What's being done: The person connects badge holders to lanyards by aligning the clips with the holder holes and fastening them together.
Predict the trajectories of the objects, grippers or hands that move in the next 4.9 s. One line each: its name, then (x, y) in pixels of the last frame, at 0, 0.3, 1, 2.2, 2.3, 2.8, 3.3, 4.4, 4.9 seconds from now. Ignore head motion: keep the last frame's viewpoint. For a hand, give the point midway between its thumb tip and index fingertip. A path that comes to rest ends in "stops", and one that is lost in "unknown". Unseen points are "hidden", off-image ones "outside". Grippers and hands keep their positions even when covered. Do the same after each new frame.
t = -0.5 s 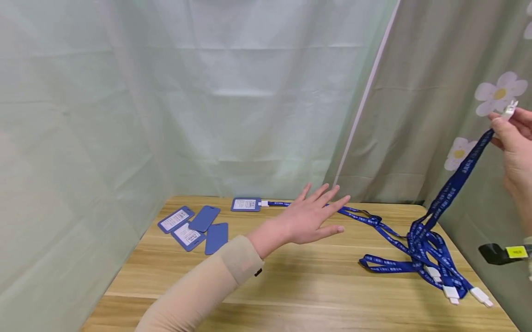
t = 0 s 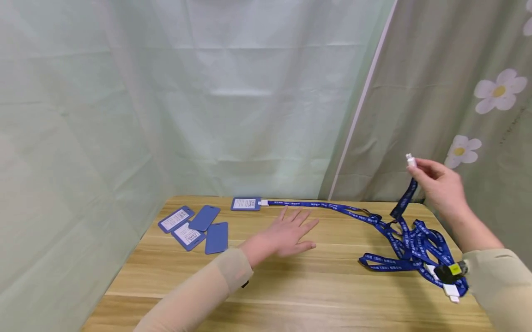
blue lanyard with white clip: (401, 208) (361, 223) (367, 220) stops
blue badge holder: (205, 219) (205, 219) (205, 219) (205, 219) (205, 219) (207, 215) (214, 216) (222, 220) (238, 224)
right hand: (403, 165) (347, 200) (307, 224) (311, 227) stops

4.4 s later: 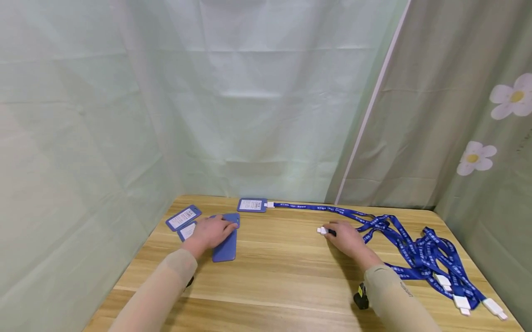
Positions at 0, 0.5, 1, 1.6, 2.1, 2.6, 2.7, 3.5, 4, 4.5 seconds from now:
blue badge holder: (227, 220) (242, 225) (267, 229) (277, 230) (286, 231) (286, 231) (286, 231) (287, 231) (284, 231) (284, 227)
left hand: (224, 226) (241, 232) (265, 237) (269, 238) (277, 238) (272, 229) (272, 229) (273, 230) (267, 224) (267, 228)

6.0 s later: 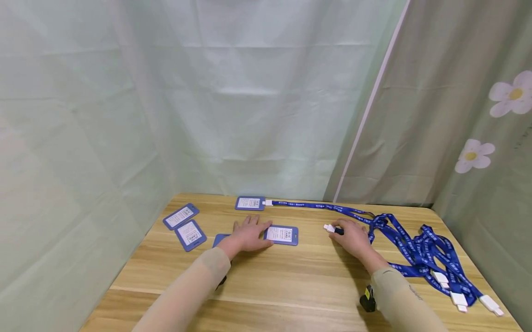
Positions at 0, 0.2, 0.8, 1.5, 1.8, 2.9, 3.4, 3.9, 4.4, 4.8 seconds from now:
right hand: (322, 230) (324, 229) (320, 232) (319, 234) (318, 233) (311, 235) stops

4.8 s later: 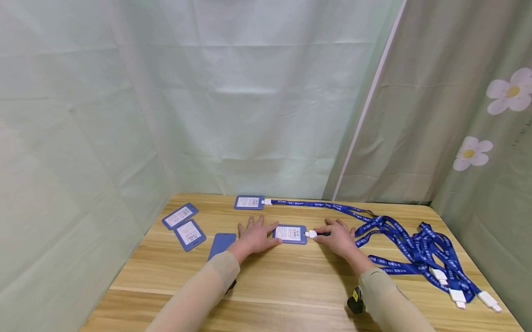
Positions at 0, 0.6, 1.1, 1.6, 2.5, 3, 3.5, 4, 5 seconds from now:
blue lanyard with white clip: (366, 228) (365, 228) (365, 228) (364, 227) (353, 230) (353, 235) (320, 231) (328, 231) (331, 227)
blue badge holder: hidden hidden hidden (290, 233) (282, 232) (272, 230) (259, 228) (247, 224) (246, 221)
right hand: (306, 235) (306, 236) (306, 236) (305, 236) (295, 233) (302, 232) (309, 233) (322, 232) (332, 238)

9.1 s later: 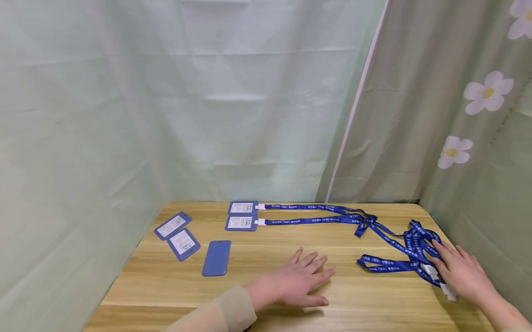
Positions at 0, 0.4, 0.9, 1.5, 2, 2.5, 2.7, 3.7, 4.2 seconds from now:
blue lanyard with white clip: (420, 251) (420, 251) (422, 255) (419, 255) (418, 252) (420, 246) (420, 247) (444, 208) (447, 197)
left hand: (325, 287) (341, 304) (345, 310) unknown
right hand: (425, 249) (436, 266) (434, 280) (420, 290) (409, 291) (406, 268) (415, 242) (453, 165) (484, 134)

